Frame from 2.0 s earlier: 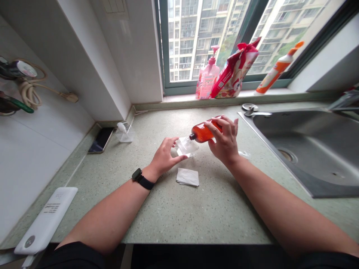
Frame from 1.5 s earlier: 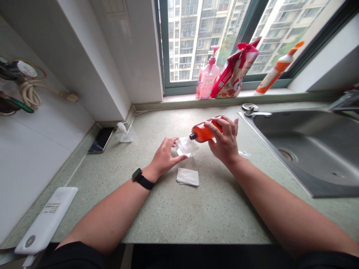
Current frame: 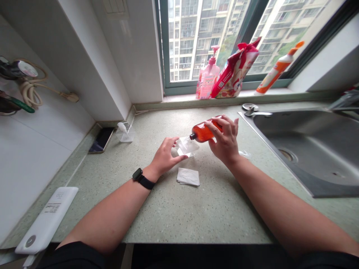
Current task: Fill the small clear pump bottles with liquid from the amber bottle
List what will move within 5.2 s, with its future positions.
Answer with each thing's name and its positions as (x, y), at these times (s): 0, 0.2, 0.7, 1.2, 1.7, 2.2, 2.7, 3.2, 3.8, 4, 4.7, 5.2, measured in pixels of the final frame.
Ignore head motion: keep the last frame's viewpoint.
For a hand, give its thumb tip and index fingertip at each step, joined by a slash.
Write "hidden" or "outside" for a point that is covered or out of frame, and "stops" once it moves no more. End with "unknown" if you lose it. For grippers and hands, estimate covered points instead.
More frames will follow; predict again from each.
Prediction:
amber bottle: (207, 130) (207, 130) (207, 130) (207, 130) (207, 130) (207, 130) (207, 130) (207, 130) (207, 131) (206, 131) (210, 125) (231, 121)
right hand: (212, 136)/(204, 122) (212, 136)/(204, 122) (212, 135)/(204, 122) (212, 136)/(204, 121) (212, 135)/(205, 122) (212, 135)/(204, 122) (212, 135)/(205, 121) (212, 135)/(205, 121) (211, 136)/(204, 121) (211, 136)/(203, 121) (206, 134)/(215, 116) (222, 127)/(234, 115)

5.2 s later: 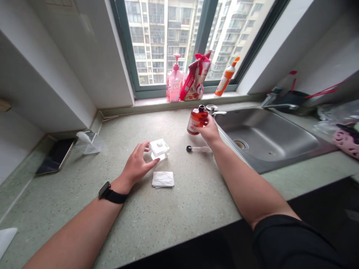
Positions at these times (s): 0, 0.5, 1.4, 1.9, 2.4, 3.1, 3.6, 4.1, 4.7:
folded white tissue: (163, 179) (163, 179) (163, 179) (161, 177) (167, 139) (160, 151) (165, 149) (165, 147) (168, 143)
right hand: (190, 127)/(198, 116) (187, 131)/(194, 119) (164, 171)/(163, 171) (164, 171)/(164, 173) (173, 141)/(168, 138) (166, 153)/(159, 153) (166, 149)/(161, 150) (165, 148)/(161, 150) (169, 143)/(164, 143)

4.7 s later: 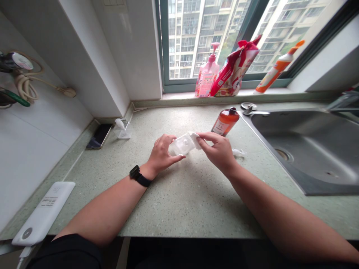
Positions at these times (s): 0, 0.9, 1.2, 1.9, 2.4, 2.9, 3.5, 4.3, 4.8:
folded white tissue: (195, 139) (188, 174) stops
white pump head with tube: (238, 152) (238, 152) (233, 149) (221, 141) (205, 135) (206, 140) (190, 139) stops
left hand: (186, 157)/(177, 141) (181, 152)/(174, 138) (181, 152)/(173, 138) (181, 153)/(174, 138) (183, 155)/(177, 139) (185, 157)/(179, 140) stops
right hand: (196, 139)/(191, 138) (189, 160)/(187, 156) (217, 149)/(218, 143) (218, 148)/(217, 144) (205, 141)/(207, 136) (202, 146)/(203, 140) (188, 146)/(186, 141) (189, 144)/(181, 140) (187, 143)/(181, 141)

